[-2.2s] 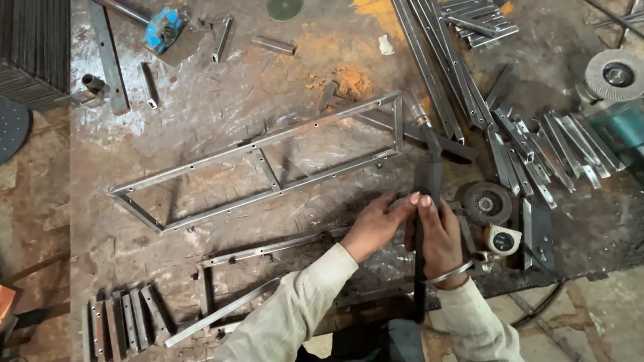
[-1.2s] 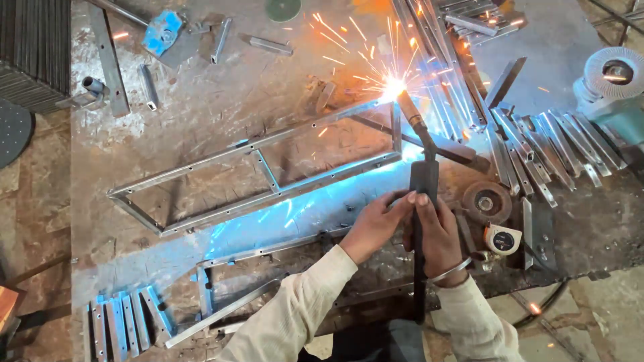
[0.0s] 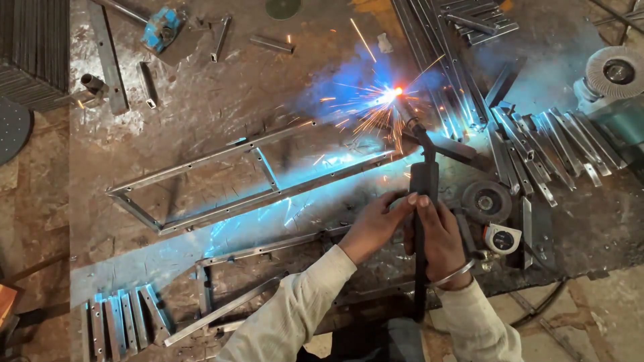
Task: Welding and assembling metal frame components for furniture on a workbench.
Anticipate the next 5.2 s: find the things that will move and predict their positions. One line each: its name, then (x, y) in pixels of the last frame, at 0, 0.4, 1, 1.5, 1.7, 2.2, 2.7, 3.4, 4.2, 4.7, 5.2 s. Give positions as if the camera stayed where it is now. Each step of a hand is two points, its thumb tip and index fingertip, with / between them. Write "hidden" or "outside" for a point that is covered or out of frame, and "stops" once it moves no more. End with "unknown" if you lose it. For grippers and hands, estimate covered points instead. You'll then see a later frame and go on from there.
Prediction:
black MIG welding torch: (425, 179) (424, 180) (423, 183) (446, 206) (446, 213) (428, 210) (425, 212) (426, 213) (429, 214) (448, 215) hidden
left hand: (414, 199)/(408, 199) (413, 200)/(406, 195) (411, 202)/(406, 193) (430, 224)/(413, 199) (436, 231)/(418, 203) (424, 224)/(415, 212) (424, 224)/(414, 214) (422, 225)/(415, 218) (426, 226)/(412, 217) (425, 224)/(412, 211) (253, 233)/(283, 213)
right hand: (424, 197)/(408, 208) (425, 199)/(409, 209) (424, 203)/(408, 207) (447, 221)/(431, 227) (450, 229)/(430, 233) (434, 228)/(416, 234) (434, 229)/(414, 237) (435, 230)/(414, 228) (436, 231)/(413, 232) (456, 234)/(432, 234) unknown

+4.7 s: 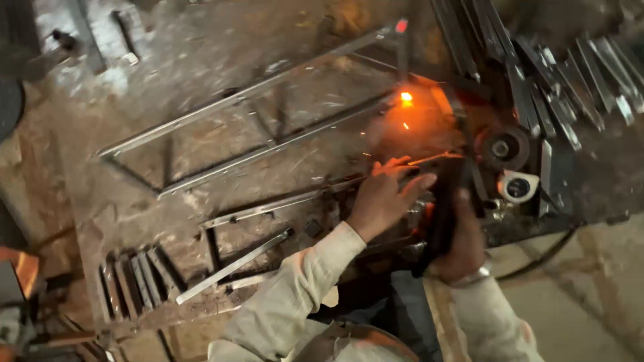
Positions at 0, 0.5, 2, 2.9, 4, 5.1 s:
black MIG welding torch: (455, 173) hidden (196, 212) (195, 212) (199, 213) (232, 226)
left hand: (432, 183)/(417, 170) (250, 197)/(282, 175) (189, 233)/(218, 217) (190, 233)/(222, 213) (188, 239)/(218, 221) (218, 246)/(235, 252)

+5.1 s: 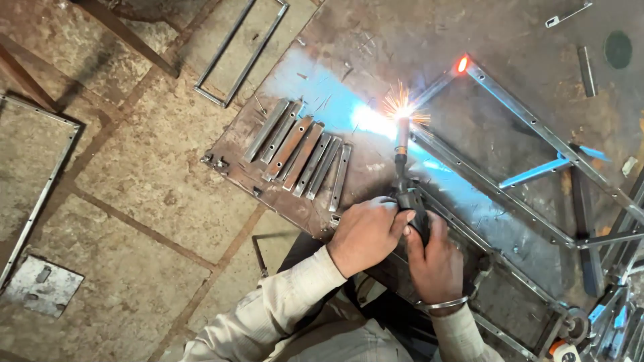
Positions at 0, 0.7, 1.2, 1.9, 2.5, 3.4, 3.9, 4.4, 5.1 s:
black MIG welding torch: (408, 198) (408, 199) (409, 200) (407, 199) (412, 197) (444, 231) (502, 273) outside (555, 292)
rectangular steel tube frame with center brace: (533, 172) (533, 172) (533, 172) (533, 172) (533, 172) (533, 172) (533, 172) (533, 172) (511, 155)
left hand: (411, 213)/(393, 221) (411, 213)/(394, 220) (413, 212)/(395, 219) (411, 211)/(394, 218) (415, 213)/(397, 219) (456, 250)/(442, 245) (475, 288)/(476, 262) (450, 269)/(444, 246) (480, 83)/(476, 91)
right hand: (408, 228)/(425, 212) (407, 226)/(422, 211) (408, 226)/(421, 211) (406, 225)/(422, 208) (411, 225)/(424, 210) (432, 256)/(447, 236) (495, 295)/(487, 289) outside (558, 315)/(525, 302)

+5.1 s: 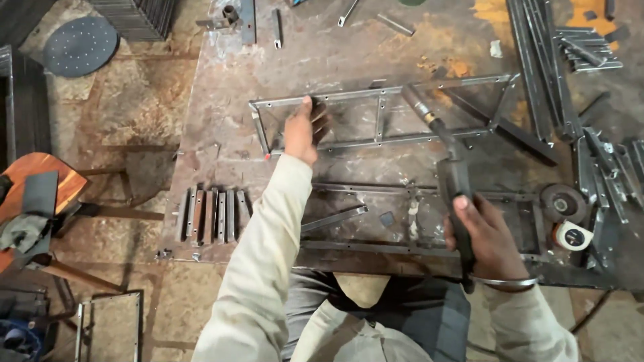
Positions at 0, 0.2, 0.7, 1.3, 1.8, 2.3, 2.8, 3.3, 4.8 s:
black MIG welding torch: (455, 183) (451, 187) (430, 169) (412, 170) stops
rectangular steel tube frame with center brace: (380, 116) (386, 110) (385, 99) stops
left hand: (309, 99)/(318, 102) (310, 91)/(319, 98) (405, 167)/(393, 176) (401, 164)/(396, 170) (398, 161)/(396, 169) (397, 160)/(399, 167) (403, 164)/(396, 167) stops
right hand: (463, 198)/(451, 207) (452, 199)/(444, 208) (430, 180)/(422, 196) (415, 185)/(401, 194) (412, 183)/(401, 188) (412, 182)/(401, 188) (420, 182)/(405, 191) (417, 180)/(403, 186) (418, 182)/(403, 184)

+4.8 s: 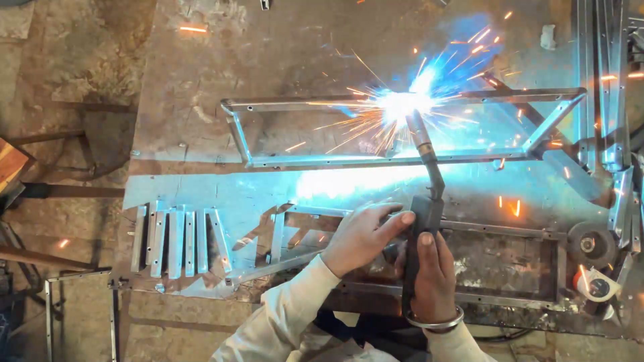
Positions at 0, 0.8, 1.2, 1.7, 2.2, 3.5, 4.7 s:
black MIG welding torch: (427, 214) (446, 227) (424, 231) stops
left hand: (411, 217)/(401, 206) (422, 237)/(410, 219) (412, 236)/(414, 240) (405, 236)/(413, 236) (405, 237)/(409, 232) (410, 236)/(416, 233) (411, 235)/(415, 232)
right hand: (429, 233)/(409, 225) (452, 245)/(440, 249) (424, 257)/(439, 242) (416, 256)/(432, 243) stops

